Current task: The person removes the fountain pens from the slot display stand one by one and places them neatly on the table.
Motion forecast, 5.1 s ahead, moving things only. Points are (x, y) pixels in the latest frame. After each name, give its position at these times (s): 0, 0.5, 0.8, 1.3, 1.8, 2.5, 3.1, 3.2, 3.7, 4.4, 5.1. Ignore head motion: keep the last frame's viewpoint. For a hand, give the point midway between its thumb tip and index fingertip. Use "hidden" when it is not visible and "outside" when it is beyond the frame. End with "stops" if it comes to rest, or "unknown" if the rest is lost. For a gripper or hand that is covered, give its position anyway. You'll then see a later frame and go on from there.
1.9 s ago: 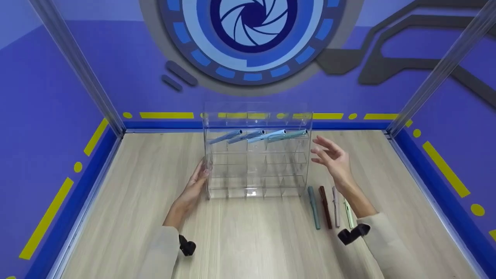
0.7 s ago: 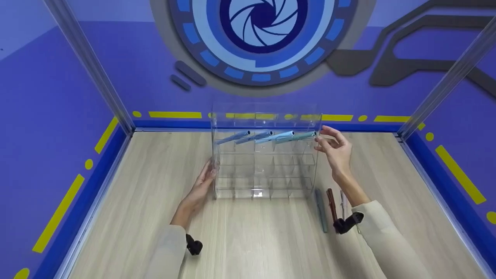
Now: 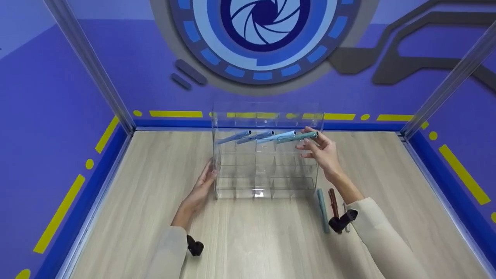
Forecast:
teal fountain pen: (298, 137) (301, 137) (310, 135) (341, 144) (358, 165) (383, 186) (386, 200) (384, 200) (379, 205) (377, 216) (373, 214)
right hand: (307, 137) (308, 137) (319, 134) (352, 135) (364, 154) (388, 175) (390, 188) (387, 190) (380, 196) (377, 207) (371, 206)

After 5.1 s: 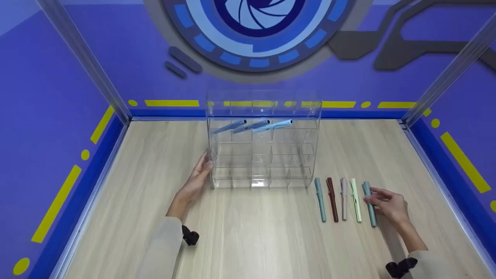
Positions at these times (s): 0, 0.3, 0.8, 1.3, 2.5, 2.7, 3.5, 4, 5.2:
pale sky-blue fountain pen: (273, 126) (273, 126) (273, 126) (273, 126) (273, 126) (273, 126) (278, 125) (298, 128) (373, 171)
right hand: (369, 195) (367, 193) (366, 192) (367, 178) (299, 134) (292, 127) (288, 128) (311, 130) (377, 160)

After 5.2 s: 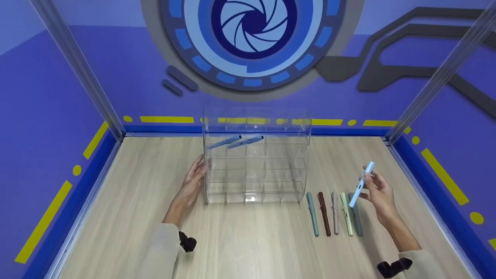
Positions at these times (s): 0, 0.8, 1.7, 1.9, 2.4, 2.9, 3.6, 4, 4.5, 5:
pale sky-blue fountain pen: (361, 184) (370, 206) (366, 214) stops
right hand: (365, 174) (371, 198) (367, 208) (367, 207) (366, 207) (370, 205) (351, 184) (333, 175) (315, 167) (288, 154)

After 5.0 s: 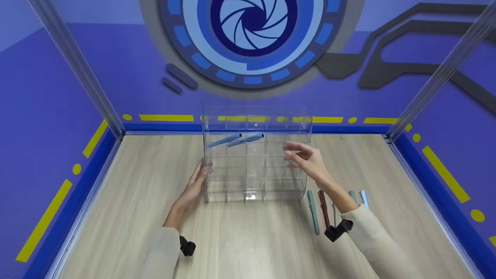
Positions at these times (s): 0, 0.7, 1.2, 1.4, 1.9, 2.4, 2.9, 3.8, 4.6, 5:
steel-blue fountain pen: (246, 140) (246, 140) (253, 138) (259, 137) (279, 140) (300, 148) (319, 158) (360, 178) (382, 193) (385, 206)
right hand: (289, 152) (258, 138) (261, 137) (269, 136) (289, 135) (307, 137) (323, 145) (361, 168) (382, 185) (383, 199)

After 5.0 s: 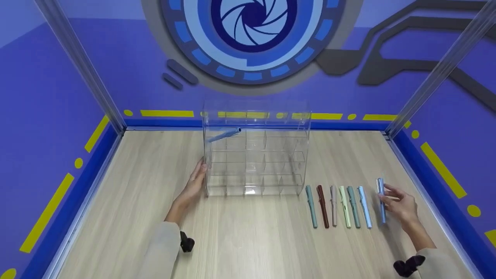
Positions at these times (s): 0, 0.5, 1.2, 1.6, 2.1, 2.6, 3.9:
right hand: (381, 194) (379, 204) (377, 204) (383, 198) (375, 181) (350, 167) (262, 142)

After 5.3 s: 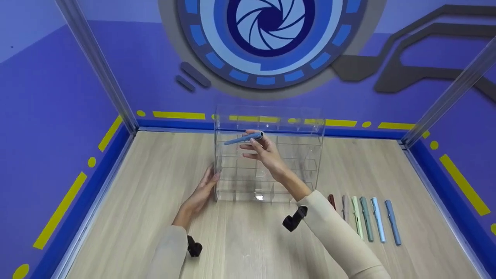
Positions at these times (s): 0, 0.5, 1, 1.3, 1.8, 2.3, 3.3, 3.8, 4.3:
blue fountain pen: (244, 139) (257, 136) (271, 138) (282, 141) (297, 145) (311, 152) (344, 166) (360, 175) (376, 184)
right hand: (252, 139) (264, 136) (279, 135) (290, 137) (304, 137) (318, 141) (349, 161) (362, 170) (378, 177)

